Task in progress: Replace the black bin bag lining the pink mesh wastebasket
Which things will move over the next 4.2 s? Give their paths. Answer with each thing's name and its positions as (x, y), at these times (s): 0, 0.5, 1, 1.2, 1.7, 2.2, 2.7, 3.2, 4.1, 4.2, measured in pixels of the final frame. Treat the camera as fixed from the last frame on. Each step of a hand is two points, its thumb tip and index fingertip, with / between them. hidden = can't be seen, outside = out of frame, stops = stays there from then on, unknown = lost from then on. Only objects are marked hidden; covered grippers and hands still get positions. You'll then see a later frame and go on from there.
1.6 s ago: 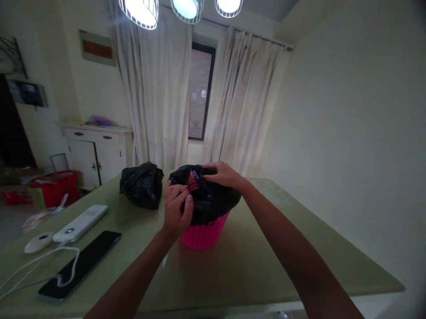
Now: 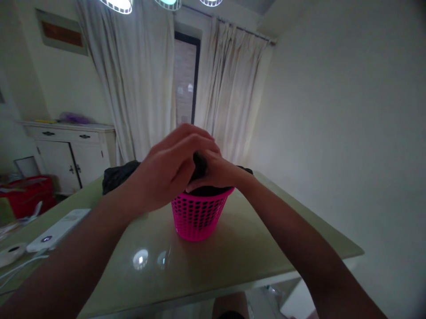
filled black bin bag: (208, 181) (200, 179) (206, 172) (203, 172) (199, 170) (200, 179) (195, 181) (200, 181) (190, 179) (189, 180)
left hand: (194, 158)/(208, 150) (193, 157)/(193, 149) (177, 139)/(178, 149) (174, 139)/(175, 146) (162, 146)/(162, 149) (194, 143)/(196, 153) (198, 151)/(197, 155) (193, 163)/(203, 154) (189, 154)/(191, 159) (191, 152)/(192, 159)
right hand: (189, 180)/(187, 149) (190, 174)/(186, 162) (240, 155)/(237, 139) (228, 176)/(225, 162) (239, 151)/(240, 150) (205, 151)/(206, 153) (185, 172)/(183, 159) (195, 161)/(198, 158) (188, 171)/(193, 156) (188, 168)/(190, 161)

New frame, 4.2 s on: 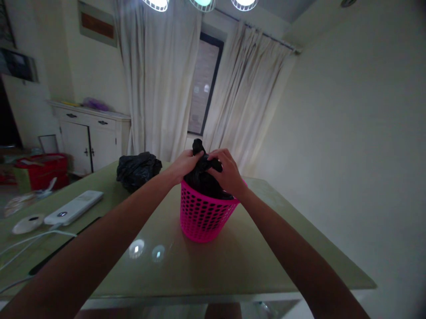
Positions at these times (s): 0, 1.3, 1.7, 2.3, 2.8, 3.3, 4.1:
pink mesh wastebasket: (205, 213) (205, 200) (204, 202) (193, 195) (186, 191) stops
filled black bin bag: (204, 179) (277, 132) (256, 186) (235, 207) stops
left hand: (208, 151)/(208, 159) (204, 203)/(206, 197) unknown
right hand: (205, 167)/(207, 160) (303, 135)/(297, 133) (271, 180)/(273, 179) (216, 204)/(212, 204) (204, 207)/(201, 199) (197, 217)/(203, 197) (197, 217)/(201, 198)

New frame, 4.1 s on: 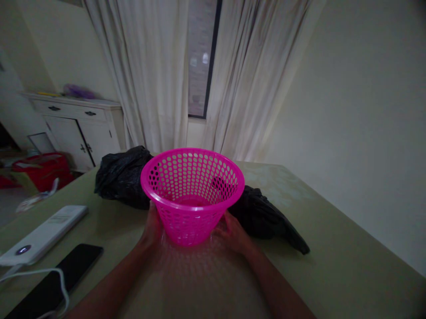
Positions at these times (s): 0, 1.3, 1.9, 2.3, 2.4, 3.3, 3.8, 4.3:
empty black bin bag: (124, 177) (124, 177) (124, 177) (118, 174) (117, 174) (126, 181) (109, 159) (162, 110)
left hand: (161, 192)/(175, 193) (161, 191)/(175, 193) (159, 192)/(174, 193) (145, 195)/(142, 188) (145, 195)/(139, 187) (114, 193)/(79, 188) (73, 141)/(91, 137) (175, 41)/(199, 90)
right hand: (208, 231)/(212, 202) (208, 231)/(212, 201) (208, 230)/(211, 201) (209, 230)/(210, 203) (209, 230)/(210, 203) (209, 225)/(209, 205) (211, 223)/(210, 207) (211, 222)/(212, 207)

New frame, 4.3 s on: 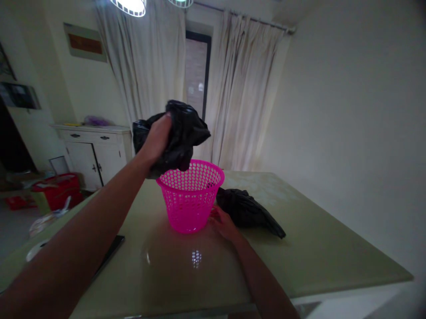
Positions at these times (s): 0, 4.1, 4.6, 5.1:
pink mesh wastebasket: (190, 196) (192, 246) hidden hidden
empty black bin bag: (172, 137) (191, 203) (193, 211) (192, 205)
left hand: (178, 113)/(191, 125) (169, 220)/(170, 214) unknown
right hand: (207, 217)/(207, 207) (226, 239)/(232, 218) (230, 214)/(224, 205) (208, 219)/(208, 211)

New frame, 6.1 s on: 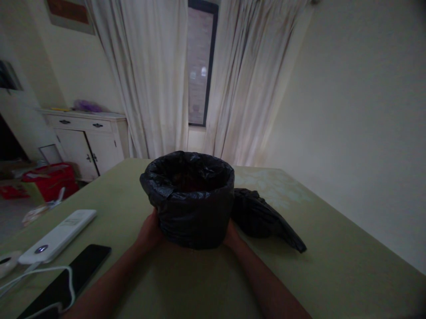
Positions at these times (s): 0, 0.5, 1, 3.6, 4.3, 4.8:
empty black bin bag: (190, 199) (190, 199) (191, 199) (205, 204) (175, 129) (103, 147)
left hand: (168, 221)/(170, 209) (167, 220)/(169, 209) (168, 221)/(169, 210) (200, 153)/(198, 154) (165, 79)/(146, 77) (104, 166)/(75, 151)

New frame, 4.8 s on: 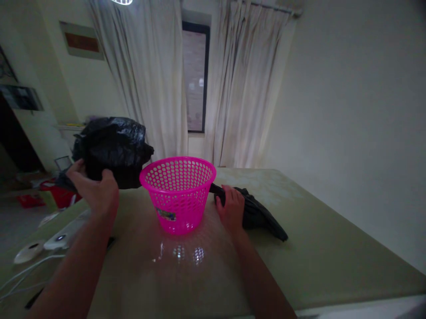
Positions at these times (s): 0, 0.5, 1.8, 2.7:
filled black bin bag: (250, 210) (253, 179) (176, 164) (176, 181)
empty black bin bag: (111, 153) (108, 191) (82, 197) (82, 197)
left hand: (111, 168)/(89, 157) (125, 202)/(125, 199) (170, 171)/(170, 172) (169, 164)/(169, 165)
right hand: (219, 199)/(219, 187) (268, 171)/(276, 166) (184, 148)/(188, 146) (183, 172)/(187, 172)

